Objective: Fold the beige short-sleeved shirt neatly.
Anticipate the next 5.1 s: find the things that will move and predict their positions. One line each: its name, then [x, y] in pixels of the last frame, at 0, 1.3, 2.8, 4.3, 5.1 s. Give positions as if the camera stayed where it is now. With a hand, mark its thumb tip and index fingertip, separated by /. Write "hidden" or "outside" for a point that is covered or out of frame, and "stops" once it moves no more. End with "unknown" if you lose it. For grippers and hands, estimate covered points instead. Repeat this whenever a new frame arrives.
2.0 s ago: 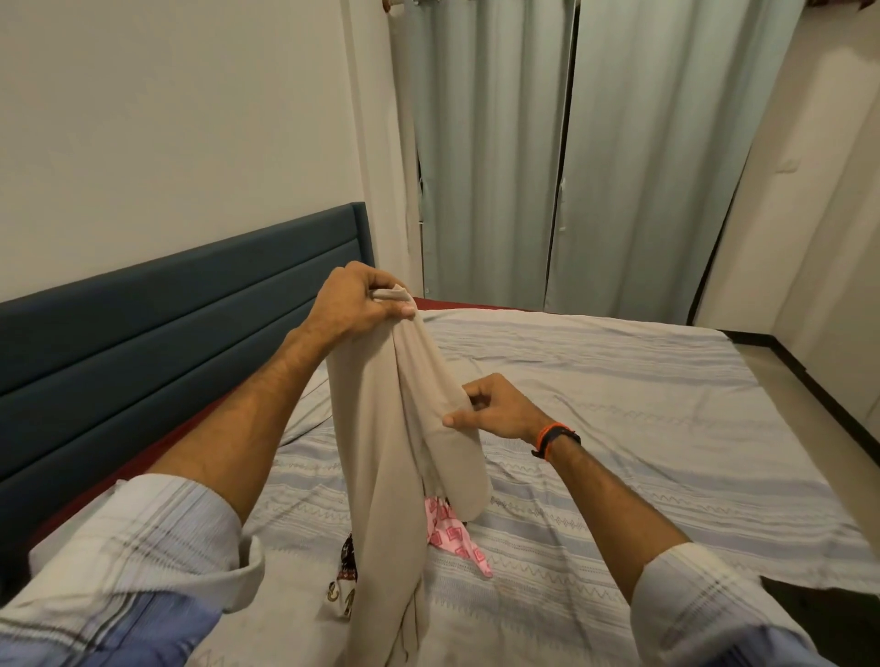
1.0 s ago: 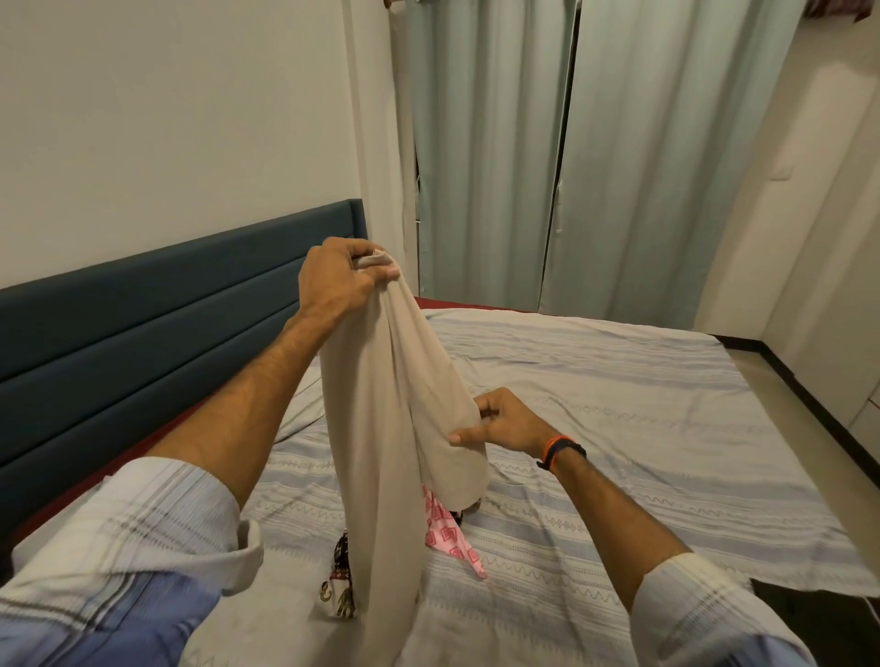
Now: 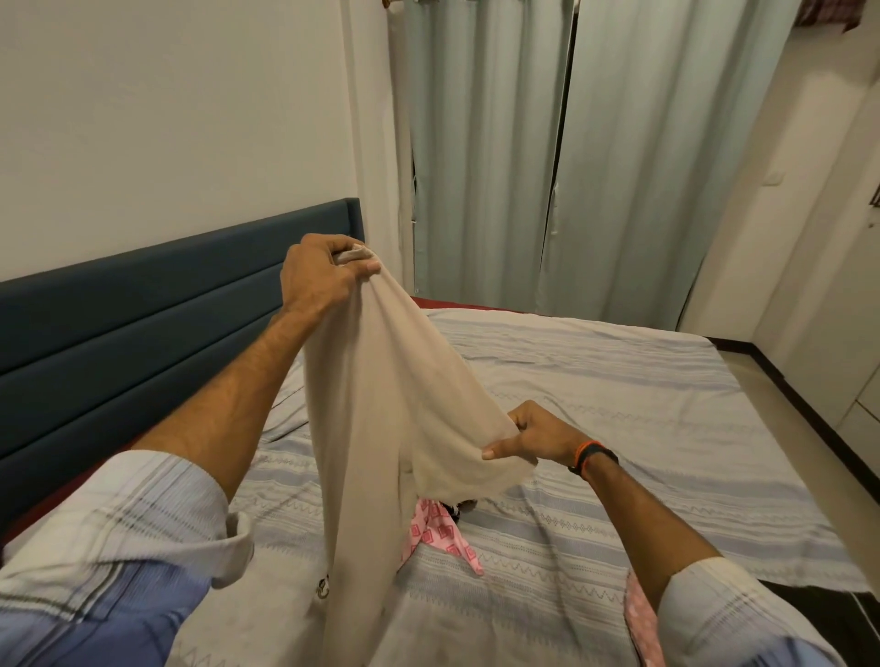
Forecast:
beige short-sleeved shirt: [374, 440] [440, 396] [525, 442] [526, 622] [509, 662]
left hand: [378, 255]/[366, 250] [411, 209]/[411, 201] [481, 269]/[461, 267] outside outside
right hand: [483, 455]/[500, 456] [591, 347]/[597, 346] [654, 378]/[655, 377] outside outside

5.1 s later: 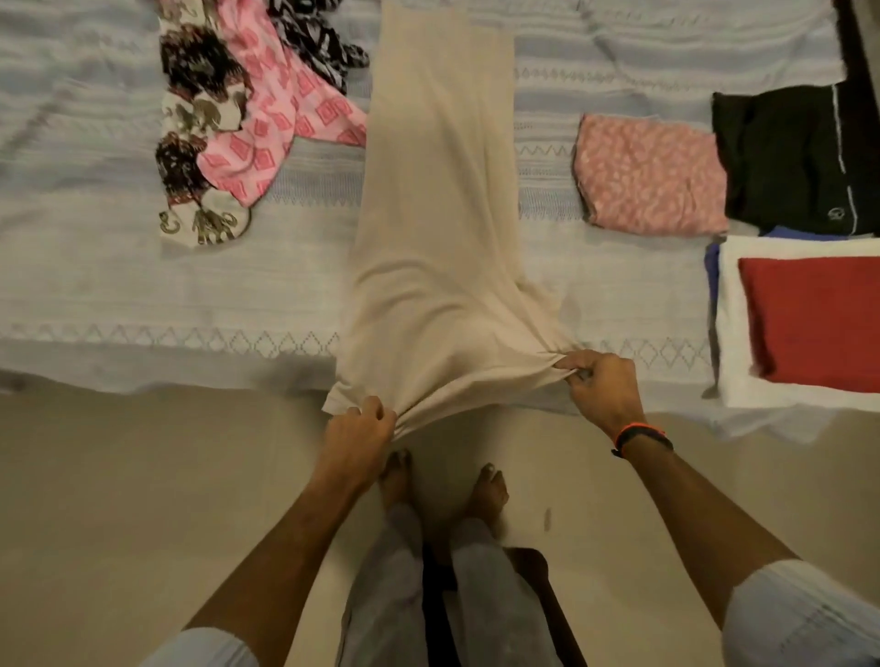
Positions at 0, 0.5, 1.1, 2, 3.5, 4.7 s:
beige short-sleeved shirt: [440, 234] [443, 246] [444, 261] [451, 248] [450, 260] [454, 266]
left hand: [366, 464]/[371, 442] [447, 409]/[437, 412] [473, 390]/[474, 387] [536, 367]/[537, 379] [552, 373]/[544, 376] [561, 371]/[557, 377]
right hand: [579, 379]/[559, 368] [548, 373]/[552, 368] [545, 363]/[551, 369] [533, 320]/[538, 316] [531, 290]/[542, 288] [567, 366]/[571, 349]

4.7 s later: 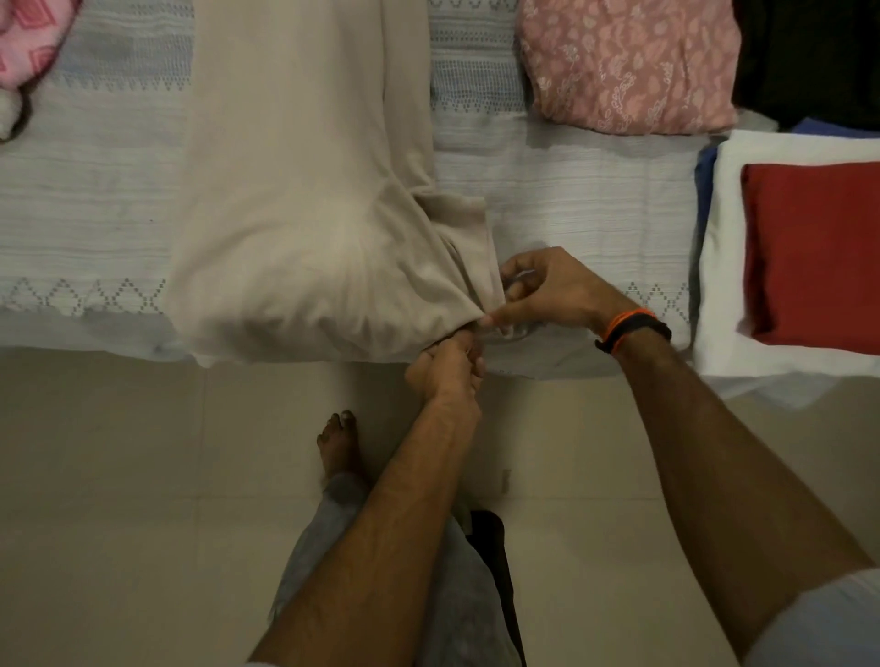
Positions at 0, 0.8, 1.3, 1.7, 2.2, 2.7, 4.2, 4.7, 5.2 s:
beige short-sleeved shirt: [316, 179] [315, 182] [310, 169] [307, 162] [307, 166] [303, 168] [299, 164] [249, 151] [251, 164]
left hand: [482, 331]/[475, 338] [463, 344]/[449, 342] [501, 325]/[485, 345] [398, 267]/[394, 239] [402, 276]/[393, 233] [398, 272]/[375, 235] [219, 320]/[204, 336] [206, 328]/[214, 331] [222, 319]/[220, 330]
right hand: [483, 324]/[495, 301] [451, 216]/[469, 197] [432, 223]/[433, 213] [422, 214]/[419, 214] [433, 171]/[447, 188] [425, 182]/[465, 171] [454, 299]/[472, 287] [214, 360]/[236, 314] [301, 310]/[340, 325]

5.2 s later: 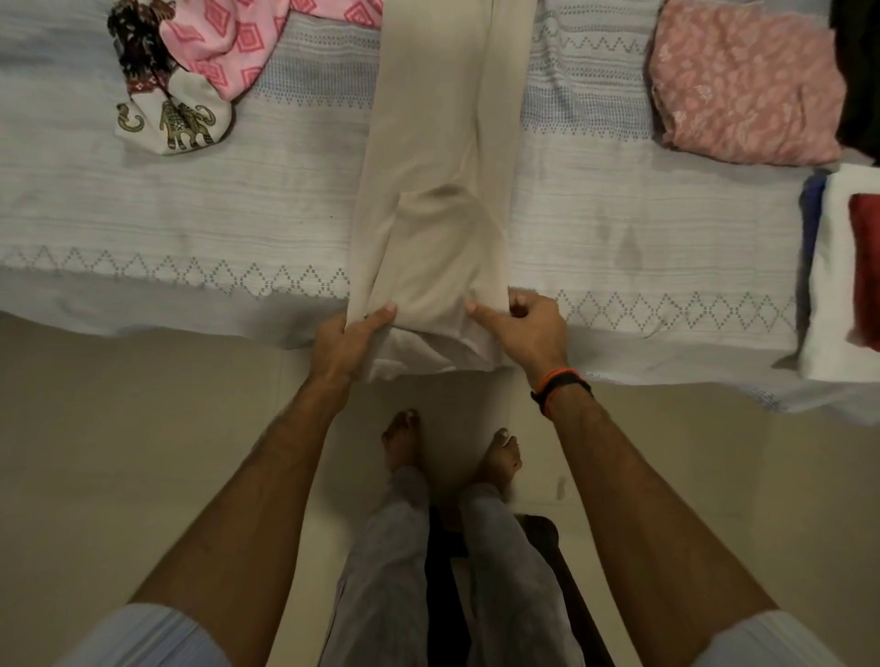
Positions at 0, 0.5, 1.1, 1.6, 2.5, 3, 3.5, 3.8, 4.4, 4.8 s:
beige short-sleeved shirt: [440, 172] [446, 158] [448, 166] [468, 30] [460, 51] [463, 68] [468, 48] [473, 47] outside [470, 38]
left hand: [392, 305]/[381, 315] [397, 318]/[382, 328] [387, 376]/[372, 384] [390, 190]/[391, 205] [407, 172]/[367, 168] [402, 201]/[375, 212] [404, 192]/[385, 204] [408, 173]/[391, 181] outside [430, 60]/[383, 84]
right hand: [467, 300]/[490, 316] [495, 340]/[500, 331] [508, 404]/[512, 399] [552, 211]/[540, 207] [467, 169]/[518, 158] [493, 196]/[521, 211] [506, 176]/[514, 203] [522, 163]/[523, 194] outside [494, 43]/[546, 80]

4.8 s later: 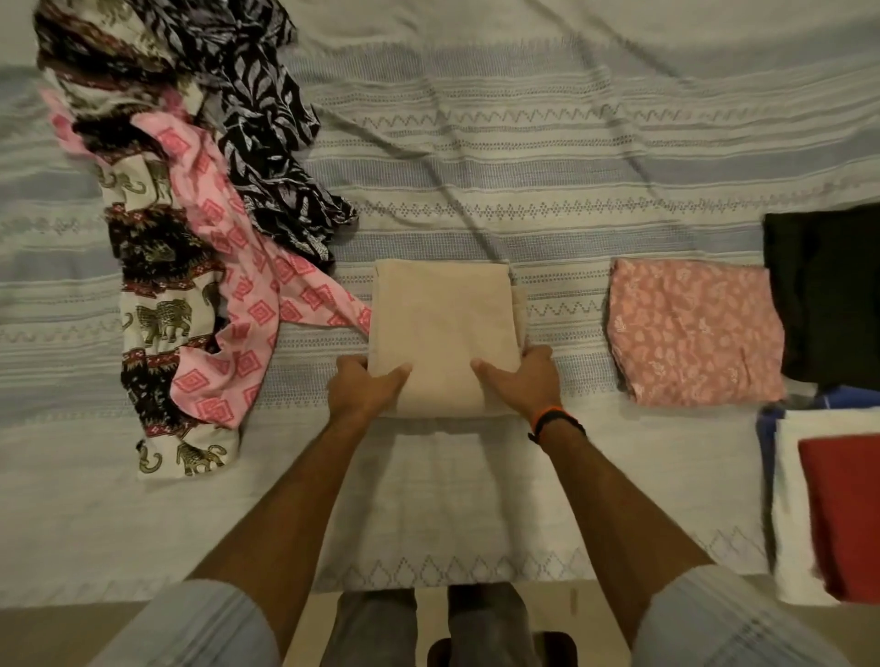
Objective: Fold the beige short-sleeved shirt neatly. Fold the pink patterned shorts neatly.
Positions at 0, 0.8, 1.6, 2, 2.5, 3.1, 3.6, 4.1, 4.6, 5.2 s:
beige short-sleeved shirt: [444, 337] [447, 401] [751, 537] outside outside outside outside outside hidden hidden
left hand: [411, 364]/[369, 368] [403, 412]/[390, 387] [793, 615]/[714, 541] outside outside outside outside outside [310, 662]/[269, 634] [163, 387]/[153, 374]
right hand: [466, 361]/[516, 357] [489, 434]/[496, 411] outside outside outside outside outside [874, 654]/[850, 588] [421, 513]/[417, 476] [228, 341]/[242, 319]

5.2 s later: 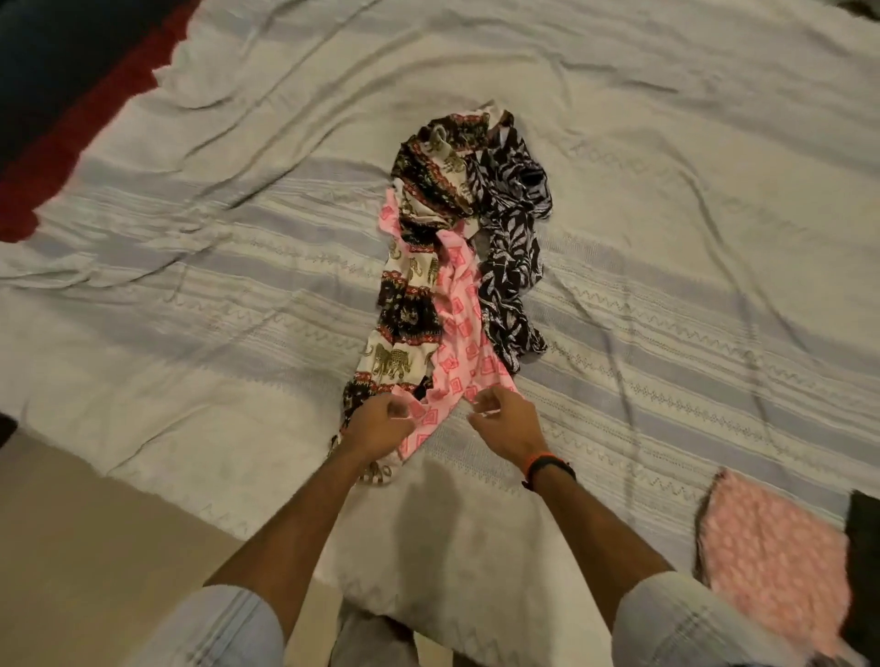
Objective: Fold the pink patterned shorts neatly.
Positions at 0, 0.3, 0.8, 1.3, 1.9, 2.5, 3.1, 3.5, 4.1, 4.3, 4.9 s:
pink diamond-patterned shorts: [459, 344] [459, 344] [456, 341] [446, 375] [536, 425] [551, 586] outside hidden hidden hidden hidden
left hand: [415, 424]/[414, 413] [420, 361]/[417, 351] [422, 340]/[419, 329] [442, 289]/[451, 323] [602, 420]/[589, 382] [616, 384]/[570, 353] unknown
right hand: [470, 415]/[477, 402] [470, 347]/[474, 336] [440, 298]/[442, 289] [443, 340]/[444, 337] [636, 343]/[570, 318] [750, 389]/[787, 304] unknown

